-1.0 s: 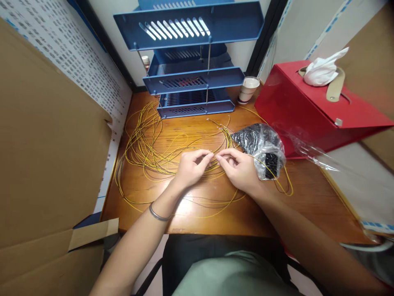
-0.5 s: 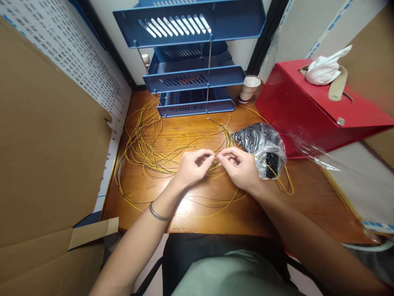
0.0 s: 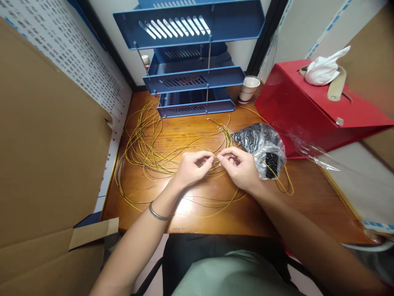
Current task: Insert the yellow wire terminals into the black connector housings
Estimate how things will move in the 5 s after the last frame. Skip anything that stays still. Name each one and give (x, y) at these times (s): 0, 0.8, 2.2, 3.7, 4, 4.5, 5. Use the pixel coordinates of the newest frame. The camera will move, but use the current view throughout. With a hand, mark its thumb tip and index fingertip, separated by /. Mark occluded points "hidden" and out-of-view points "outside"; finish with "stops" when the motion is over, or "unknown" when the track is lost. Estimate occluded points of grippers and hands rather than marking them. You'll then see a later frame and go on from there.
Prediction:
left hand: (214, 159)/(217, 161) (215, 160)/(218, 163) (215, 156)/(215, 163) (215, 154)/(213, 156) (215, 154)/(216, 161) (207, 145)/(206, 153) (214, 154)/(215, 157)

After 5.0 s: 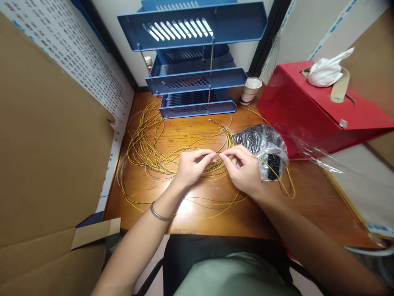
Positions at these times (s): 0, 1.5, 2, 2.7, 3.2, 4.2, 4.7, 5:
left hand: (216, 155)/(217, 158) (209, 150)/(212, 154) (215, 156)/(216, 161) (214, 155)/(215, 160) (209, 149)/(211, 164) (216, 156)/(212, 154) stops

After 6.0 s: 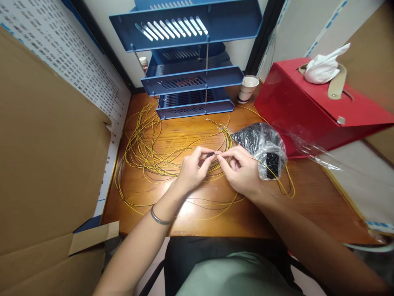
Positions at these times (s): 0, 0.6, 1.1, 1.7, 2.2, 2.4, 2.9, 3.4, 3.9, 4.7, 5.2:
yellow wire with terminal: (257, 161) (258, 158) (258, 159) (256, 161) (258, 161) (258, 161) (251, 166) (252, 166) (252, 167) (251, 168) (250, 171)
right hand: (220, 157)/(219, 158) (221, 156)/(221, 159) (219, 156)/(220, 160) (218, 157)/(217, 159) (219, 156)/(219, 159) (219, 157)/(219, 159) (211, 169)/(213, 175) (219, 156)/(217, 157) stops

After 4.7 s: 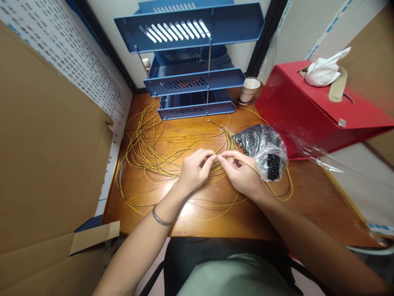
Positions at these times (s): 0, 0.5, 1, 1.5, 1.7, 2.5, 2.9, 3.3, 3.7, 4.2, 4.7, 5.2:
left hand: (215, 157)/(215, 159) (215, 158)/(216, 161) (210, 155)/(213, 152) (214, 156)/(215, 158) (214, 156)/(215, 158) (212, 155)/(215, 153) (215, 156)/(216, 158) (213, 155)/(214, 157) (213, 155)/(214, 157) (211, 153)/(212, 156) (213, 154)/(213, 151) (216, 157)/(214, 155)

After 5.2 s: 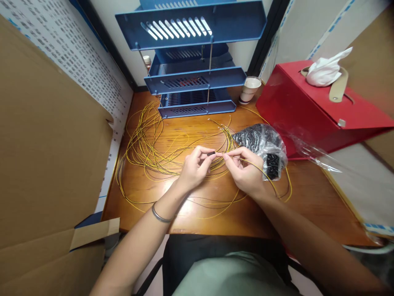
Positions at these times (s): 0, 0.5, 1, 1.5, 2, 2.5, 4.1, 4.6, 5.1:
yellow wire with terminal: (255, 165) (255, 166) (254, 166) (254, 166) (255, 166) (255, 167) (250, 164) (240, 161) (241, 161)
right hand: (224, 156)/(224, 159) (223, 156)/(225, 160) (222, 155)/(223, 159) (223, 156)/(223, 160) (222, 156)/(223, 161) (222, 156)/(221, 159) (209, 173)/(219, 180) unknown

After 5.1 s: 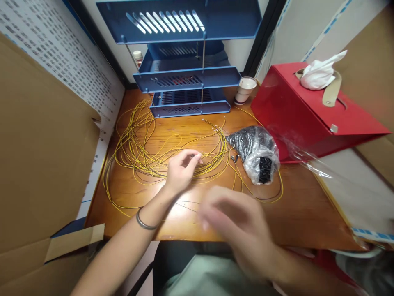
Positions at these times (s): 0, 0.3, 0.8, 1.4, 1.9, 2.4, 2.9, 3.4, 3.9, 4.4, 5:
yellow wire with terminal: (233, 165) (236, 162) (240, 166) (243, 168) (242, 169) (240, 171) (239, 172) (242, 170) (239, 175) (236, 177) (242, 166)
left hand: (201, 156)/(201, 157) (200, 155)/(200, 155) (205, 155)/(205, 157) (204, 155)/(208, 153) (205, 162)/(209, 161) (206, 162)/(206, 165) (204, 159)/(205, 168) (206, 161)/(207, 161) (207, 161)/(208, 163) (209, 160)/(206, 166) (205, 163)/(207, 159)
right hand: (196, 197)/(194, 201) (198, 158)/(200, 156) (208, 156)/(207, 155) (212, 156)/(211, 157) (210, 160)/(209, 162) stops

